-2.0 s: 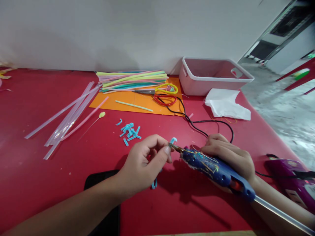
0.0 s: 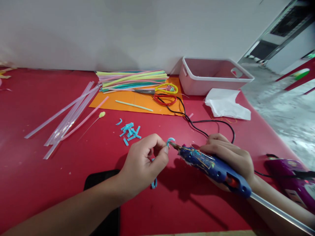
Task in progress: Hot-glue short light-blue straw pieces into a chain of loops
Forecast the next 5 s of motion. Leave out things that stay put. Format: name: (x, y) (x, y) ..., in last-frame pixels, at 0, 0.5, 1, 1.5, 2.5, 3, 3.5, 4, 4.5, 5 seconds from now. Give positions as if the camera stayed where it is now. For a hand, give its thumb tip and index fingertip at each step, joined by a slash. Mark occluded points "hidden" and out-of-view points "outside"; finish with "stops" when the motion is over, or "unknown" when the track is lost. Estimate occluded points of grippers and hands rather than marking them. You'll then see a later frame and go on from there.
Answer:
left hand: (166, 147)/(162, 157) (166, 147)/(162, 157) (166, 148)/(161, 158) (167, 144)/(164, 155) (170, 147)/(166, 156) (169, 147)/(164, 157) (169, 147)/(165, 157) (168, 146)/(164, 156) (168, 144)/(167, 154) (172, 147)/(169, 155)

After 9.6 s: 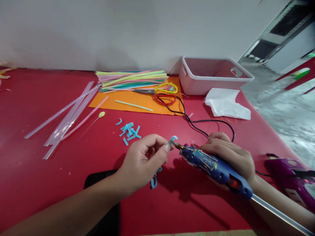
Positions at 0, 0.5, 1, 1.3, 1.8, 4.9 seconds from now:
blue hot glue gun: (217, 170) (217, 169) (219, 168) (219, 168) (217, 169) (239, 154)
short light-blue straw piece: (173, 138) (172, 140) (172, 140) (172, 140) (170, 137) (183, 159)
left hand: (170, 146)/(167, 153) (170, 146)/(167, 154) (170, 146)/(167, 155) (169, 145)/(167, 154) (165, 143)/(165, 152) (175, 162)/(174, 168)
right hand: (205, 165)/(199, 155) (204, 160)/(202, 154) (204, 161)/(202, 154) (204, 160)/(202, 154) (207, 164)/(201, 155) (187, 159)/(204, 153)

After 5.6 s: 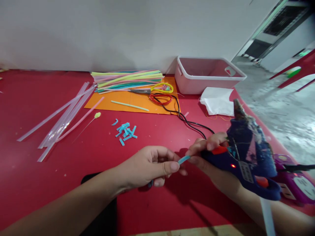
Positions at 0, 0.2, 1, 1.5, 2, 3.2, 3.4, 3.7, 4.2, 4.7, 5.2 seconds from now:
blue hot glue gun: (249, 155) (248, 157) (210, 156) (208, 162) (208, 163) (216, 167) (214, 165) (211, 162) (212, 162) (219, 162) (213, 161)
short light-blue straw piece: (184, 159) (183, 159) (164, 131) (167, 133) (168, 134) stops
left hand: (188, 165)/(177, 169) (188, 163)/(175, 169) (163, 137)/(162, 140) (163, 139)/(163, 141) (165, 141)/(165, 143) (167, 141)/(164, 142) (167, 141)/(165, 143) stops
right hand: (189, 154)/(208, 151) (188, 156)/(209, 151) (186, 154)/(192, 150) (189, 157)/(191, 155) (189, 157)/(191, 156) (193, 162)/(195, 158) (192, 161)/(195, 156) (190, 158)/(195, 156) (190, 159)/(195, 155) (192, 156)/(198, 155) (190, 157)/(193, 153)

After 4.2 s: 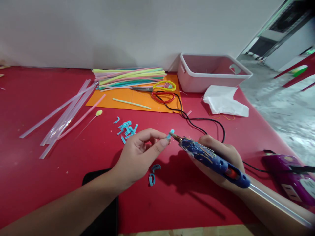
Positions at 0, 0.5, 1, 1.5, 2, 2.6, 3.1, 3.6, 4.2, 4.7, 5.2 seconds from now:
blue hot glue gun: (215, 161) (223, 162) (216, 161) (214, 164) (213, 166) (216, 163) (216, 161) (231, 137) (227, 146) (226, 146) (232, 158)
short light-blue straw piece: (171, 134) (171, 134) (171, 134) (171, 134) (171, 134) (171, 134) (171, 135) (183, 150) (183, 160) (183, 160) (179, 148)
left hand: (170, 140)/(168, 142) (169, 141)/(167, 142) (170, 141)/(167, 143) (169, 141)/(167, 144) (170, 142)/(167, 144) (169, 141)/(167, 143) (170, 141)/(167, 142) (177, 155)/(179, 158) (177, 165)/(179, 168) (178, 166)/(178, 168) (175, 151)/(171, 157)
right hand: (193, 158)/(197, 155) (194, 155)/(201, 154) (193, 157)/(196, 152) (193, 159)/(196, 155) (194, 157)/(196, 156) (194, 157)/(198, 155) (193, 156)/(198, 152) (197, 146)/(198, 143) (186, 157)/(194, 153) (186, 156)/(196, 154) (190, 154)/(192, 153)

